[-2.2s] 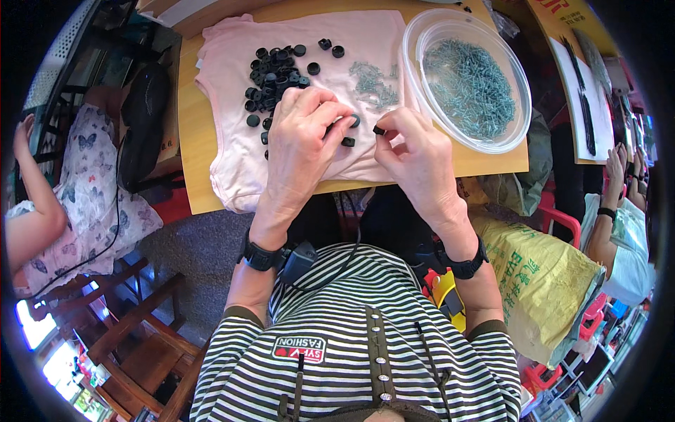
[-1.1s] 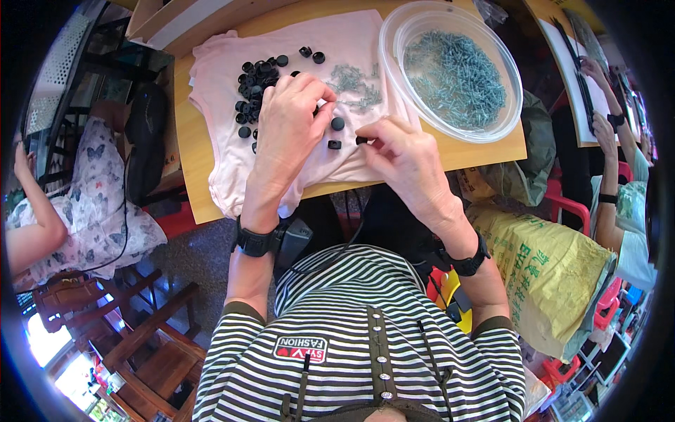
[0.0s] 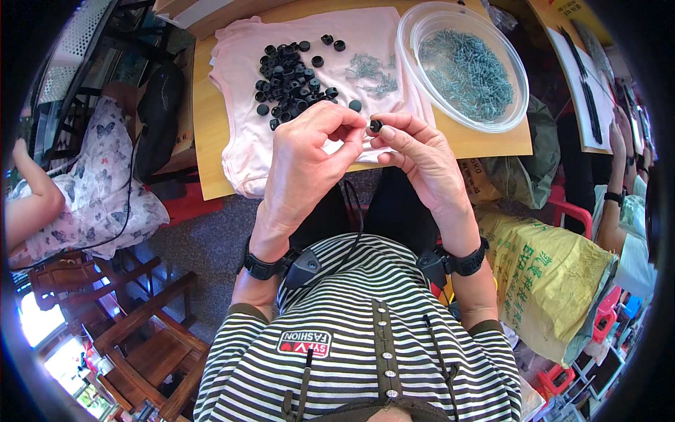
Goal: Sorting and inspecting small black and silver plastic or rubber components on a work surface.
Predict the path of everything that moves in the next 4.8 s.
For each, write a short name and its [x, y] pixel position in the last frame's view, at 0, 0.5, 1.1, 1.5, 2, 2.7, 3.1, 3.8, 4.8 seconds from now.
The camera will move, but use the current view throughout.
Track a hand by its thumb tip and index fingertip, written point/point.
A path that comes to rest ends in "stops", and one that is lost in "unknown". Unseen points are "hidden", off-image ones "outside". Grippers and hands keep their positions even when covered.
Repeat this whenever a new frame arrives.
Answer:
small black plastic plug: [376, 126] [377, 133] [391, 128] [395, 128] [396, 129] [371, 133] [378, 131] [377, 130] [456, 30]
round black plastic cap: hidden hidden hidden [354, 132] [362, 131] [355, 131] [367, 133] [370, 134] [455, 34]
small metal spring: [367, 126] [374, 130] [387, 124] [391, 125] [388, 129] [365, 121] hidden hidden hidden
left hand: [361, 131]/[360, 125] [366, 141]/[368, 130] [354, 138]/[355, 127] [354, 140]/[356, 125] [355, 143]/[354, 118] [343, 144]/[340, 114] [359, 148]/[357, 117] [363, 148]/[355, 125] [339, 114]/[331, 93]
right hand: [389, 131]/[374, 118] [387, 137]/[377, 125] [399, 134]/[391, 122] [407, 134]/[395, 120] [410, 140]/[398, 120] [379, 146]/[378, 125] [387, 146]/[385, 119] [381, 151]/[382, 118] [453, 43]/[461, 22]

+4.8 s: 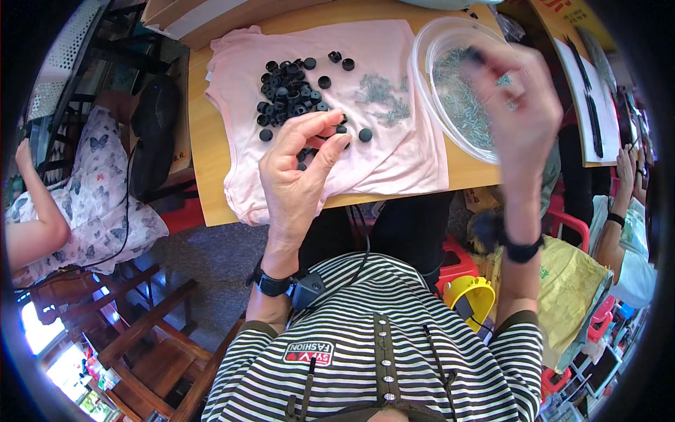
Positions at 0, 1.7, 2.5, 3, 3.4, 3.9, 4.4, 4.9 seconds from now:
small black plastic plug: hidden [385, 151] [398, 142] [384, 152] [380, 157] [400, 153] [402, 157] [415, 161]
round black plastic cap: [365, 135] [365, 135] [365, 135] [365, 135] [365, 135] [365, 135] [372, 146] [376, 170]
small metal spring: hidden hidden hidden [374, 151] [373, 153] [392, 153] [397, 157] [409, 161]
left hand: [347, 141]/[339, 117] [363, 119]/[364, 113] [369, 129]/[369, 123] [363, 155]/[359, 140] [361, 159]/[358, 144] [360, 151]/[360, 122] [370, 161]/[370, 137] [370, 184]/[369, 156]
right hand: [469, 69]/[479, 48] [390, 159]/[391, 150] [412, 148]/[398, 134] [404, 159]/[383, 143] [398, 162]/[378, 148] [411, 160]/[398, 146] [414, 167]/[402, 148] [437, 167]/[413, 152]

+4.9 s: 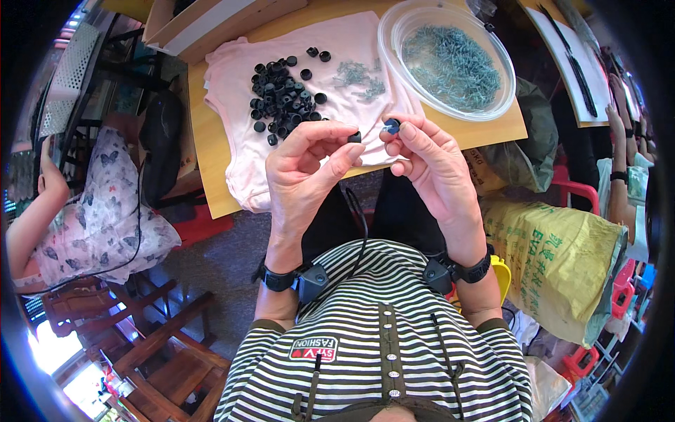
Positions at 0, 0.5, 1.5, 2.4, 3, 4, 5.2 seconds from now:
small black plastic plug: [392, 127] [375, 132] [363, 136] [367, 134] [362, 131] [361, 122] outside
round black plastic cap: [354, 138] [344, 144] [346, 140] [358, 135] [356, 132] [356, 124] outside
small metal spring: [386, 128] [365, 137] [356, 129] [362, 124] hidden hidden hidden
left hand: [353, 155]/[348, 129] [341, 158]/[337, 134] [332, 153]/[332, 126] [354, 153]/[352, 128] [352, 149]/[346, 134] [355, 140]/[346, 128] [261, 124]/[259, 110]
right hand: [413, 128]/[389, 120] [390, 136]/[374, 121] [370, 151]/[369, 124] [374, 145]/[369, 126] [368, 148]/[367, 123] [373, 136]/[370, 115] outside

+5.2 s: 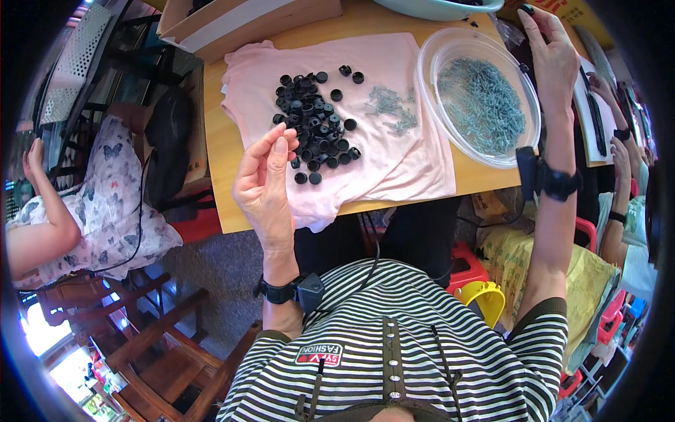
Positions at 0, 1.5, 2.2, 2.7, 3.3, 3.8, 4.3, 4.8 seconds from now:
small black plastic plug: hidden [370, 148] [385, 157] [391, 153] [386, 165] [395, 164] [403, 158] [414, 169]
round black plastic cap: [354, 153] [354, 153] [354, 153] hidden hidden hidden [366, 148] [387, 166]
small metal spring: hidden hidden hidden [384, 157] [381, 167] [390, 164] [398, 158] [405, 170]
left hand: [278, 147]/[276, 131] [322, 139]/[319, 123] [356, 122]/[355, 117] [371, 164]/[369, 156] [369, 174]/[368, 169] [370, 170]/[368, 153] [363, 158]/[363, 140] [385, 184]/[385, 160]
right hand: [511, 17]/[518, 9] [380, 153]/[376, 140] [389, 167]/[387, 154] [402, 159]/[395, 144] [396, 173]/[386, 157] [404, 173]/[394, 159] [406, 169]/[401, 152] [428, 177]/[411, 159]

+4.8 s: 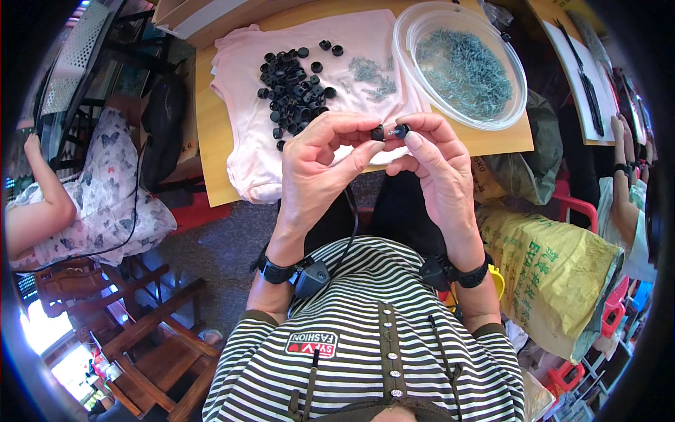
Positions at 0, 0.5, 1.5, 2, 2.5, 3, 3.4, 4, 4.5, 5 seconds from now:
small black plastic plug: [402, 131] [397, 131] [375, 134] [375, 132] [384, 132] [382, 134] [382, 134] [383, 130] outside hidden
round black plastic cap: [378, 134] [376, 139] [356, 136] [364, 136] [371, 136] [372, 139] [374, 141] [380, 136] outside hidden
small metal spring: [392, 132] [391, 131] [370, 123] [373, 120] [378, 123] [379, 123] [378, 125] hidden hidden hidden
left hand: [373, 147]/[372, 122] [369, 152]/[374, 129] [341, 142]/[352, 120] [353, 142]/[358, 120] [360, 144]/[364, 118] [363, 146]/[365, 123] [365, 150]/[364, 125] [375, 142]/[373, 126] [318, 93]/[315, 84] [320, 85]/[312, 81]
right hand: [416, 138]/[399, 122] [417, 136]/[394, 122] [385, 146]/[384, 124] [385, 146]/[383, 122] [389, 144]/[387, 122] [391, 144]/[388, 125] [390, 148]/[387, 123] [389, 141]/[389, 123] outside [380, 89]/[380, 78]

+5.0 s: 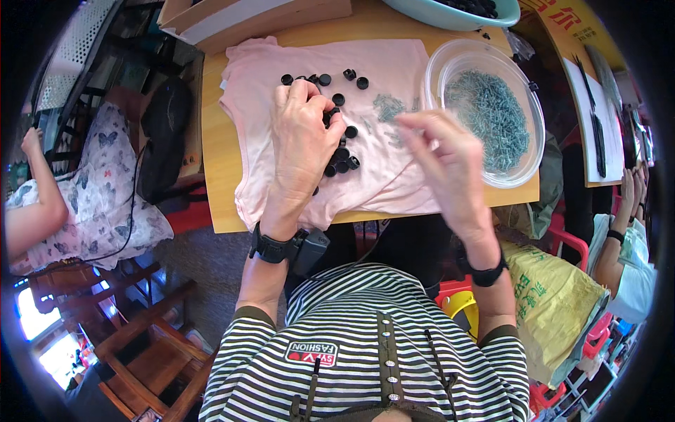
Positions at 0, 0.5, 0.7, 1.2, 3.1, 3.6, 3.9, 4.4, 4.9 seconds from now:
black plastic cap assembly: hidden [382, 146] [532, 89] hidden hidden hidden hidden hidden hidden
small black plastic plug: hidden hidden [384, 157] [409, 186] [393, 168] [395, 167] [396, 166] [398, 165] [392, 186]
small metal spring: hidden hidden hidden hidden hidden [370, 162] [354, 172] [361, 190] [383, 192]
left hand: [336, 117]/[328, 111] [369, 159]/[374, 139] [374, 170]/[379, 149] [400, 196]/[406, 176] [363, 160]/[361, 154] [356, 165]/[354, 162] [347, 178]/[343, 175] [355, 196]/[349, 191] [373, 201]/[366, 198]
right hand: [402, 137]/[403, 124] [398, 153]/[384, 138] [520, 91]/[532, 74] [519, 14]/[520, 8] [394, 178]/[397, 163] [386, 174]/[391, 168] [390, 159]/[394, 149] [400, 174]/[401, 161] [408, 189]/[388, 176]

